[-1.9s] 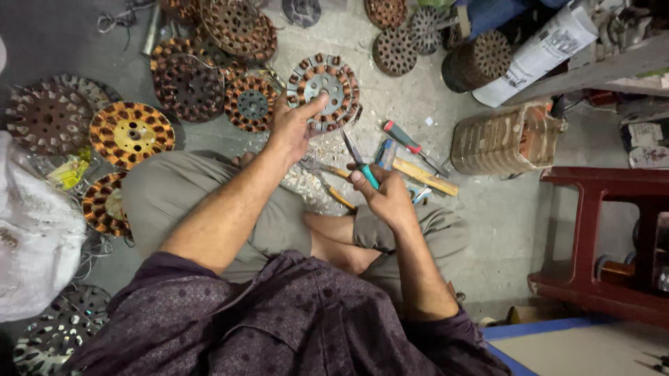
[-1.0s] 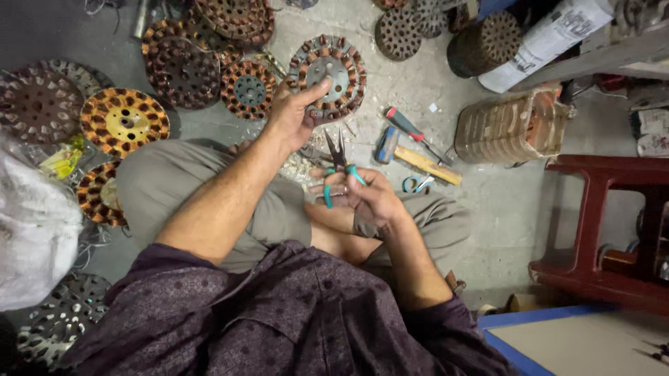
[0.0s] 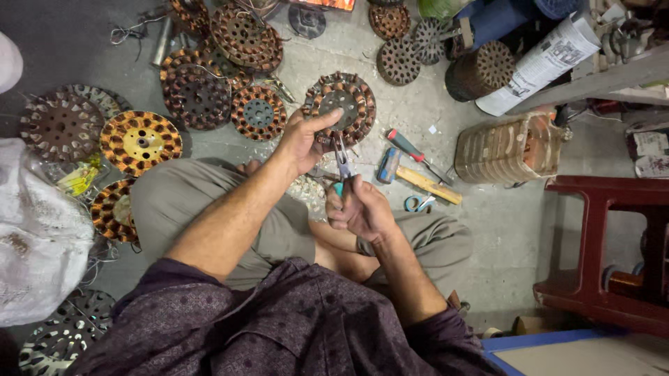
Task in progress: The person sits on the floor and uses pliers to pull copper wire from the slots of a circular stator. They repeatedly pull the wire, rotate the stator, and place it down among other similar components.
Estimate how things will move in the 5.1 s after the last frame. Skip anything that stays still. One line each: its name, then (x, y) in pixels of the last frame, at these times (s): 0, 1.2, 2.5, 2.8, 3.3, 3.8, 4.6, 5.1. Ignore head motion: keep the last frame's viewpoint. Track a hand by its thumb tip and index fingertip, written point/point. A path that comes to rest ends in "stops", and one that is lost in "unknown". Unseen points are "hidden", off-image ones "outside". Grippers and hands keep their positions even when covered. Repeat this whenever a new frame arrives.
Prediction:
teal-handled needle-nose pliers: (345, 175) (362, 170) (345, 184) (342, 178) (342, 174) (344, 182) (344, 177) (331, 173)
left hand: (336, 114)/(340, 104) (329, 110)/(320, 94) (333, 111)/(327, 95) (331, 105)/(330, 92) (335, 110)/(336, 96) (333, 111)/(331, 98) (339, 116)/(337, 98) (334, 104)/(340, 97)
right hand: (363, 177)/(351, 203) (353, 177)/(352, 174) (358, 194)/(336, 199) (362, 184)/(335, 194) (364, 181)/(332, 188) (358, 190)/(335, 198) (355, 180)/(345, 200) (327, 182)/(317, 189)

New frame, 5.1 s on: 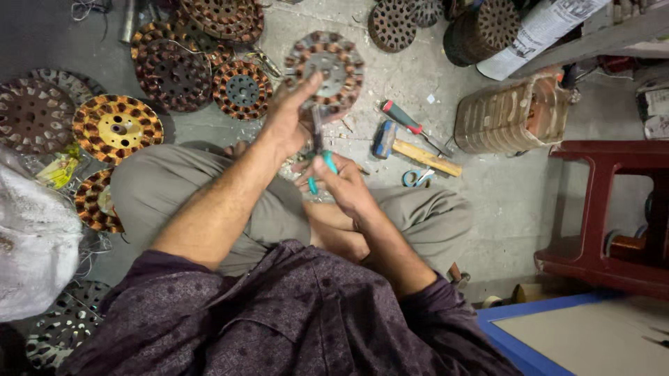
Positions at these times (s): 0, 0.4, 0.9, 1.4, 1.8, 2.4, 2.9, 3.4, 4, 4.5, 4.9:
round grey stator with copper coils: (324, 75) (309, 71) (319, 79) (322, 80) (324, 79) (314, 77) (320, 82) (323, 85) (325, 85) (318, 77) (329, 83)
teal-handled needle-nose pliers: (320, 153) (353, 149) (353, 150) (334, 163) (332, 153) (323, 162) (357, 147) (343, 165) (338, 158) (332, 158) (340, 152)
left hand: (316, 78)/(324, 70) (310, 78)/(303, 61) (319, 90)/(313, 72) (320, 89)/(313, 77) (322, 87)/(320, 75) (312, 81)/(271, 78) (322, 87)/(300, 64) (322, 91)/(292, 74) (323, 87)/(311, 68) (320, 80)/(305, 64) (326, 90)/(313, 70)
right hand: (316, 163)/(306, 170) (343, 158)/(340, 146) (345, 159)/(344, 174) (349, 177)/(325, 184) (345, 160)/(328, 177) (322, 175)/(314, 181) (351, 155)/(352, 164) (352, 177)/(335, 184) (333, 163)/(332, 182) (335, 168)/(316, 174) (356, 157)/(336, 177)

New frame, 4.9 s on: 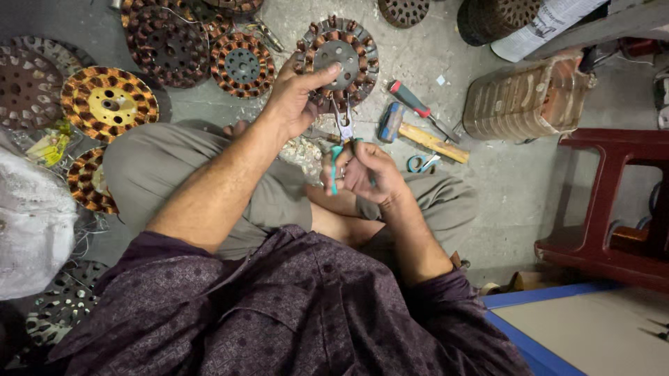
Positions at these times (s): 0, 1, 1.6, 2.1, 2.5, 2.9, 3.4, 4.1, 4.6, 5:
round grey stator with copper coils: (336, 64) (326, 57) (329, 61) (341, 69) (344, 84) (348, 83) (349, 80) (331, 78) (346, 74) (334, 71)
teal-handled needle-nose pliers: (346, 139) (380, 118) (367, 137) (357, 140) (358, 152) (369, 157) (364, 146) (574, 140) (443, 148) (381, 142)
left hand: (333, 72)/(319, 48) (328, 56)/(326, 48) (329, 68)/(316, 40) (340, 77)/(334, 45) (348, 95)/(340, 63) (348, 86)/(339, 60) (348, 82)/(340, 52) (336, 77)/(334, 57) (341, 74)/(338, 49) (336, 75)/(310, 43)
right hand: (362, 145)/(341, 165) (374, 132)/(382, 120) (354, 145)/(357, 161) (360, 148)/(352, 172) (352, 157)/(357, 172) (370, 167)/(364, 186) (371, 154)/(359, 172) (553, 136)/(584, 135) (432, 154)/(425, 161) (376, 154)/(374, 161)

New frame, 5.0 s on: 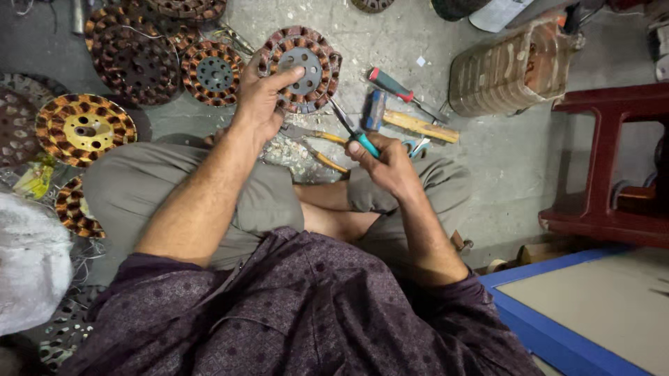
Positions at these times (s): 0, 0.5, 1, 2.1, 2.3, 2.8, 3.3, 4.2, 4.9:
teal-handled needle-nose pliers: (355, 135) (352, 137) (340, 137) (585, 87) (542, 106) (341, 138) (343, 139) (339, 144) (338, 148)
left hand: (300, 74)/(272, 44) (300, 75)/(283, 46) (308, 82)/(296, 53) (300, 83)/(276, 56) (308, 81)/(301, 55) (297, 71)/(283, 48) (294, 73)/(278, 53) (308, 79)/(301, 57) (307, 77)/(300, 56)
right hand: (351, 148)/(352, 155) (346, 148)/(356, 154) (351, 145)/(338, 157) (568, 106)/(576, 99) (528, 118)/(537, 116) (335, 150)/(332, 147) (338, 150)/(343, 156) (344, 154)/(334, 165) (356, 148)/(345, 171)

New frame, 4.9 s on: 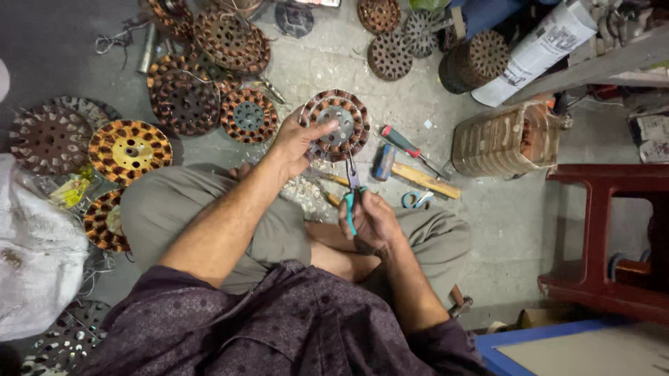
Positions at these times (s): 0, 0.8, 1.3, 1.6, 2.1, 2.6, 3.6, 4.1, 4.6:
round grey stator with copper coils: (334, 125) (318, 127) (327, 128) (325, 121) (320, 116) (324, 117) (317, 126) (322, 118) (318, 113)
teal-handled needle-nose pliers: (354, 190) (434, 184) (534, 169) (399, 183) (354, 181) (351, 180) (521, 174) (497, 171) (359, 177)
left hand: (334, 126)/(329, 109) (322, 128)/(309, 113) (328, 129)/(318, 110) (327, 127)/(300, 102) (323, 121)/(295, 98) (328, 121)/(298, 99) (321, 125)/(287, 109) (327, 123)/(311, 98) (324, 122)/(304, 97)
right hand: (370, 192)/(358, 212) (425, 187)/(440, 183) (523, 180)/(544, 180) (395, 192)/(393, 194) (350, 192)/(349, 196) (353, 187)/(348, 201) (512, 171)/(528, 170) (483, 170)/(489, 176) (356, 187)/(353, 189)

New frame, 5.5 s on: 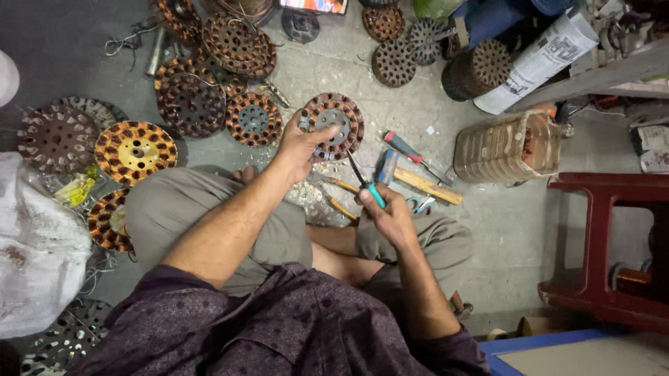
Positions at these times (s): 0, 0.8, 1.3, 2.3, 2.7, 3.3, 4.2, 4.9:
round grey stator with copper coils: (331, 125) (335, 130) (340, 133) (340, 131) (343, 139) (344, 134) (321, 127) (321, 117)
teal-handled needle-nose pliers: (367, 186) (362, 189) (361, 190) (352, 188) (350, 197) (351, 187) (507, 180) (390, 185)
left hand: (334, 130)/(324, 108) (340, 134)/(329, 110) (344, 138)/(336, 113) (346, 133)/(330, 105) (349, 138)/(322, 110) (344, 136)/(339, 115) (328, 125)/(311, 109) (329, 124)/(314, 109)
right hand: (362, 193)/(362, 202) (357, 197)/(351, 204) (356, 196)/(355, 207) (355, 190)/(349, 210) (367, 195)/(355, 218) (356, 189)/(348, 204) (500, 180)/(512, 178) (386, 195)/(382, 199)

